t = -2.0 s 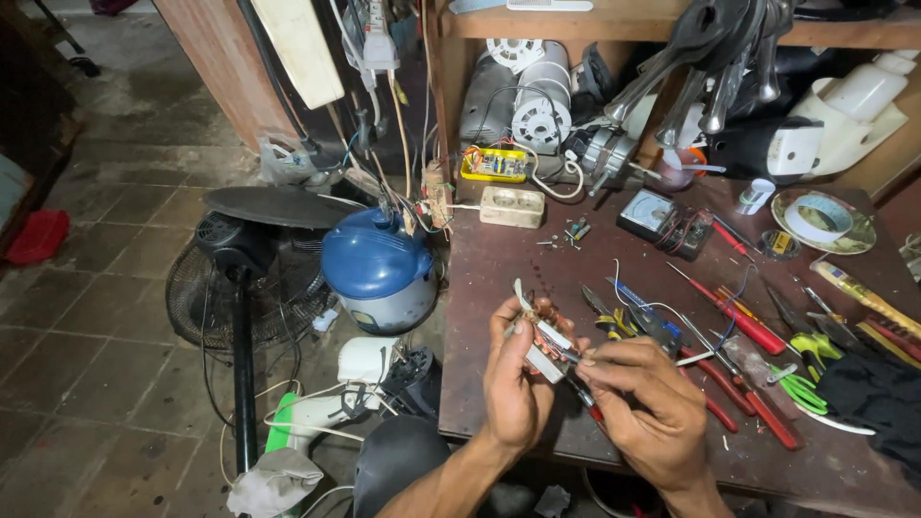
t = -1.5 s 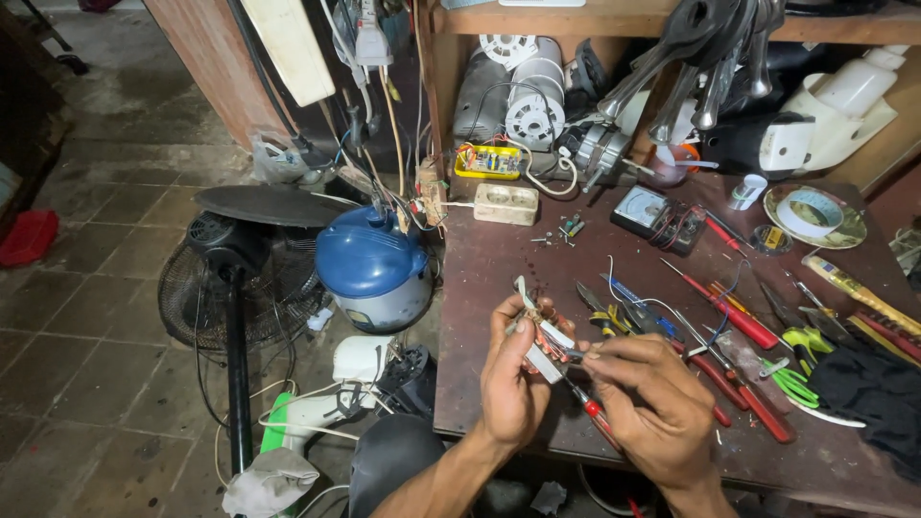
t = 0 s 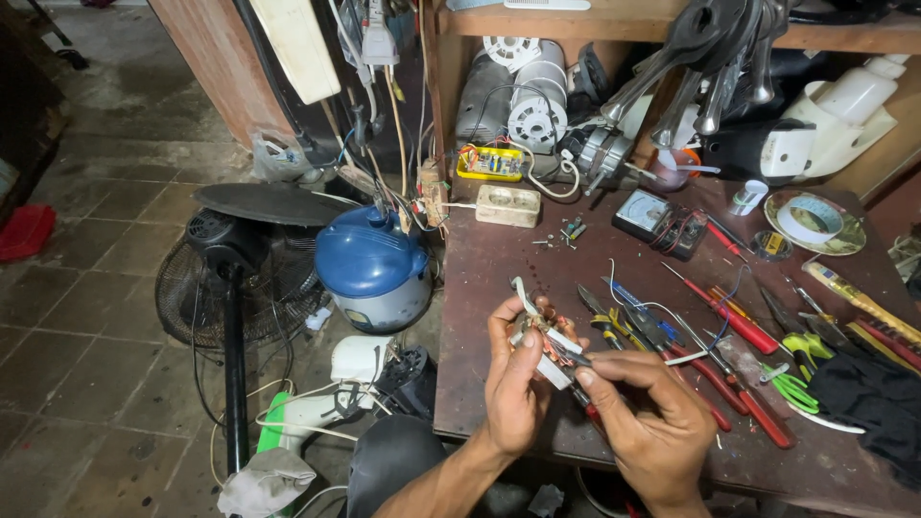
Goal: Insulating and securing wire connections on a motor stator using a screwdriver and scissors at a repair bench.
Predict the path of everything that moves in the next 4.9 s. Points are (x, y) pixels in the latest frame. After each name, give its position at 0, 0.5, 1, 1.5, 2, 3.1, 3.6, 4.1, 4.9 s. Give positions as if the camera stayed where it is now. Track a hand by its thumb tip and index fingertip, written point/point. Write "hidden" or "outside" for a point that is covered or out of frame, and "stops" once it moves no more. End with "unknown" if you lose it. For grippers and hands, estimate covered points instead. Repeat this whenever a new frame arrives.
long black insulation sleeve: (578, 360) (579, 361) (585, 359) (590, 360) (584, 362) (590, 372) stops
left hand: (533, 336)/(529, 305) (535, 338)/(530, 307) (538, 339)/(535, 304) (566, 357)/(540, 307) (567, 364)/(534, 308) (583, 376)/(545, 310) stops
right hand: (585, 373)/(594, 368) (589, 376)/(593, 368) (600, 375)/(608, 359) (606, 371)/(617, 363) (590, 381)/(603, 373) (593, 390)/(601, 379) (597, 390)/(604, 377) (608, 384)/(613, 382) (602, 394)/(597, 375)

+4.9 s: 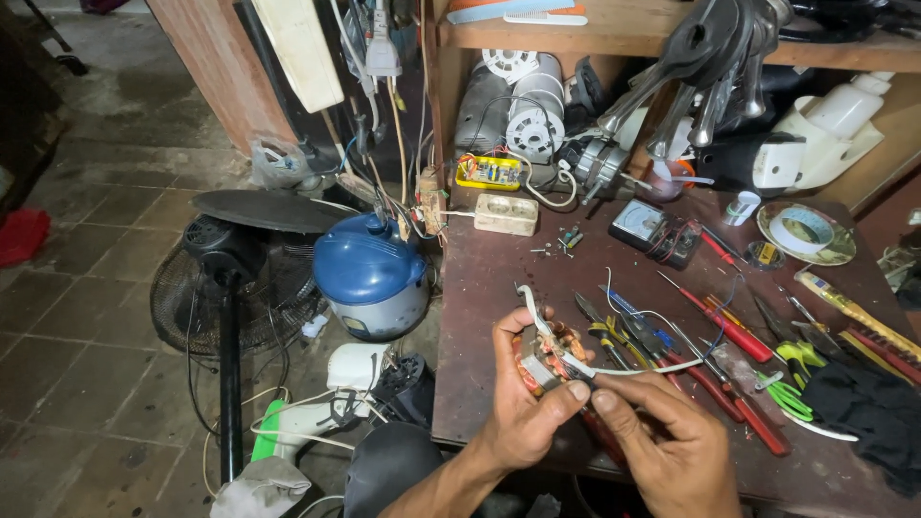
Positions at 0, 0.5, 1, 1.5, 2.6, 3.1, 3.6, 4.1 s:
right hand: (600, 401)/(594, 382) (605, 404)/(609, 395) (606, 396)/(606, 389) (613, 391)/(611, 390) (606, 396)/(616, 391) (605, 398)/(626, 394) (605, 395)/(624, 385) (608, 395)/(620, 387)

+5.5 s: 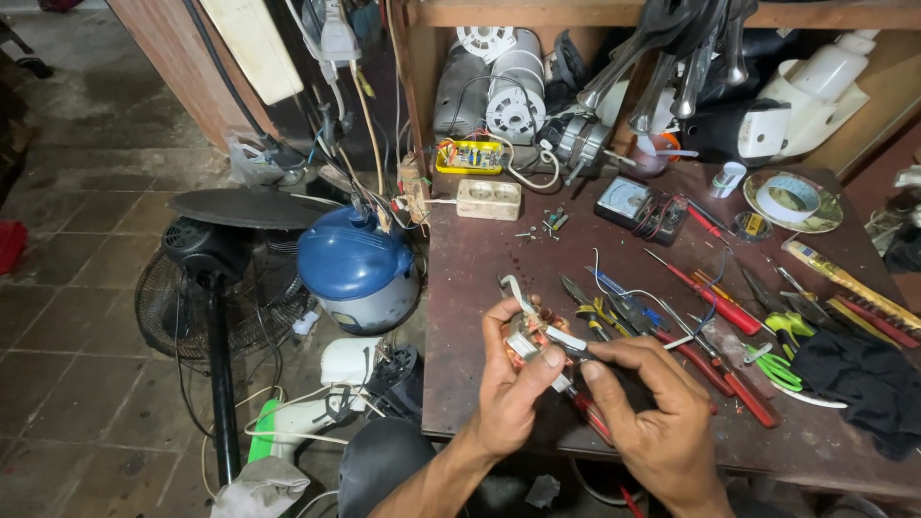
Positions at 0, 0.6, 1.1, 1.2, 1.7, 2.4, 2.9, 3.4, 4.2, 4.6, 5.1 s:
long black insulation sleeve: (584, 355) (588, 353) (605, 362) (605, 365) (589, 361) (585, 365) (567, 372) (570, 368) (572, 379) (567, 388) (561, 385)
left hand: (555, 355)/(531, 306) (558, 359)/(534, 307) (547, 351)/(535, 307) (550, 352)/(537, 308) (558, 359)/(534, 309) (565, 369)/(539, 310) (568, 379)/(526, 310) (573, 381)/(525, 309) (565, 391)/(538, 323) (560, 401)/(538, 322) (549, 389)/(535, 312)
right hand: (593, 366)/(591, 351) (602, 366)/(601, 353) (595, 367)/(602, 354) (592, 366)/(599, 357) (586, 368)/(595, 360) (589, 371)/(599, 361) (580, 384)/(574, 368) (584, 380)/(586, 364) (588, 392)/(591, 383) (589, 406)/(577, 390) (587, 410)/(564, 386)

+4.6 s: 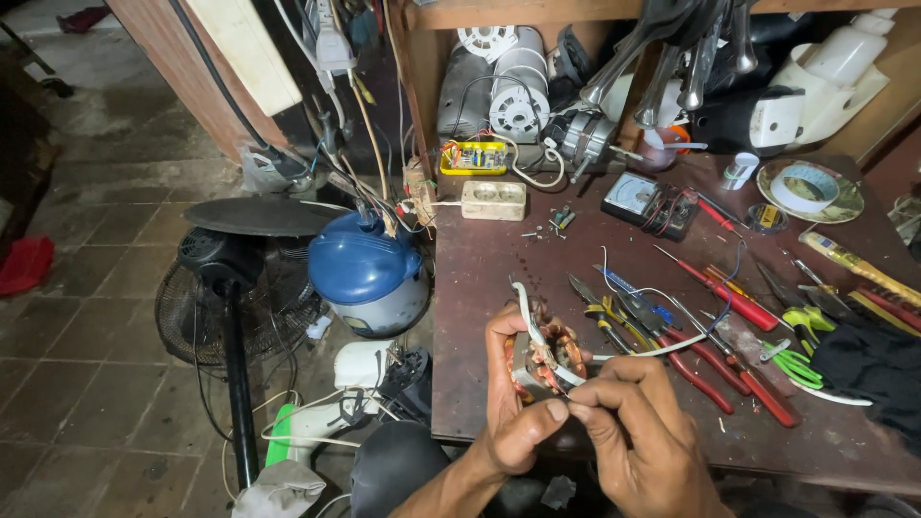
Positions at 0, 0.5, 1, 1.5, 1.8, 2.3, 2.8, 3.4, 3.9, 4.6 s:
left hand: (559, 405)/(537, 325) (548, 392)/(535, 314) (547, 396)/(528, 322) (551, 394)/(531, 329) (554, 396)/(531, 331) (554, 394)/(534, 332) (551, 383)/(532, 317) (550, 388)/(533, 319) (546, 393)/(531, 322) (551, 400)/(537, 328)
right hand: (590, 408)/(579, 392) (589, 413)/(565, 389) (580, 404)/(579, 387) (590, 406)/(591, 400) (592, 408)/(593, 400) (593, 403)/(593, 396) (584, 400)/(589, 388) (592, 395)/(595, 392) (594, 399)/(597, 398) (593, 397)/(587, 380)

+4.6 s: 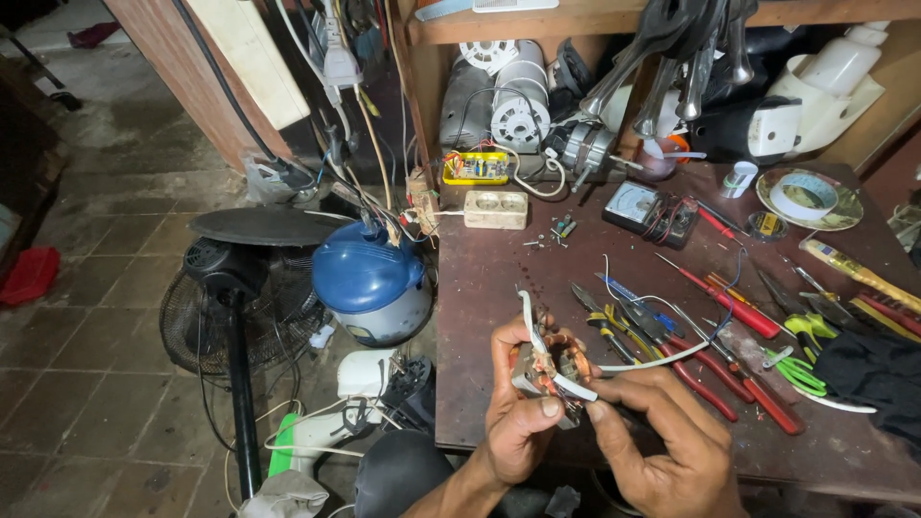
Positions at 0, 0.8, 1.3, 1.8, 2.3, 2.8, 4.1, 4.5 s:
motor stator with copper windings: (551, 371) (549, 369) (551, 367) (552, 368) (497, 337) (493, 332) (520, 350) (525, 351)
long black insulation sleeve: (589, 403) (584, 402) (587, 397) (588, 395) (644, 344) (716, 372) stops
short white insulation sleeve: hidden hidden hidden hidden (541, 384) (541, 384) (561, 367) (561, 366)
left hand: (556, 405)/(541, 335) (556, 400)/(535, 332) (558, 397)/(539, 331) (560, 396)/(538, 332) (495, 345)/(491, 302) (478, 335)/(478, 296) (510, 359)/(504, 313) (516, 362)/(510, 315)
right hand: (598, 402)/(592, 386) (596, 407)/(590, 397) (597, 414)/(590, 390) (599, 408)/(594, 387) (647, 367)/(638, 352) (541, 400)/(551, 390) (571, 382)/(568, 367) (572, 381)/(572, 369)

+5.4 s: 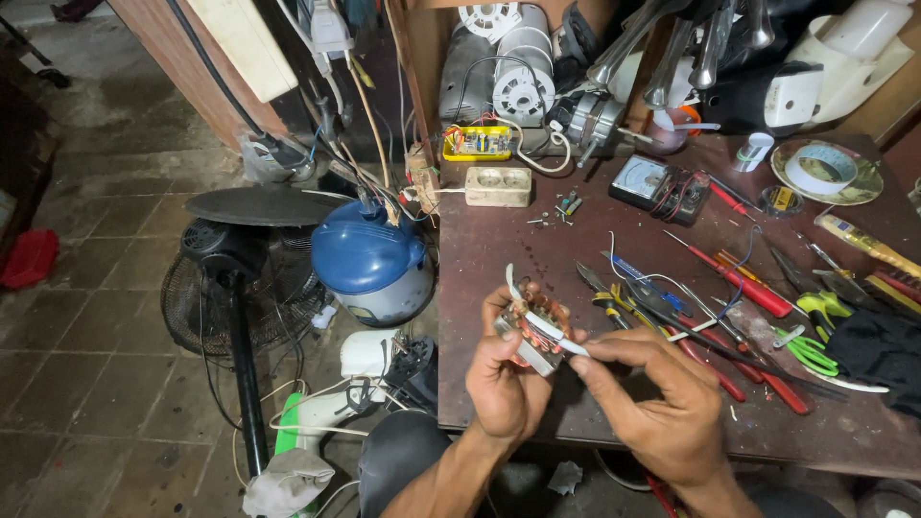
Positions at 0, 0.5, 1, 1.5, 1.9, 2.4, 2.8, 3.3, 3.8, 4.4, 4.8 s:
motor stator with copper windings: (532, 331) (506, 320) (517, 316) (516, 325) (514, 326) (519, 326) (517, 325) (519, 327) (520, 327) (525, 331) (527, 332)
long black insulation sleeve: (731, 353) (716, 338) (706, 328) (598, 352) (585, 349) (583, 351) (578, 352) (580, 350) (580, 348) (572, 353) (574, 353)
short white insulation sleeve: (573, 347) (593, 366) (610, 382) (610, 382) (610, 382) (610, 382) (610, 382) (610, 382) (610, 382) hidden hidden
left hand: (515, 337)/(517, 294) (486, 322)/(494, 287) (492, 319)/(497, 283) (497, 326)/(500, 289) (495, 326)/(497, 288) (501, 327)/(502, 291) (500, 328)/(503, 291) (502, 330)/(503, 292) (507, 328)/(502, 292) (518, 328)/(512, 295) (516, 325)/(511, 297)
right hand: (582, 362)/(589, 353) (653, 350)/(647, 339) (696, 340)/(701, 319) (638, 365)/(631, 348) (627, 365)/(622, 347) (617, 364)/(611, 349) (619, 366)/(610, 352) (616, 360)/(612, 345) (614, 357)/(616, 341) (586, 367)/(590, 348) (592, 364)/(598, 352)

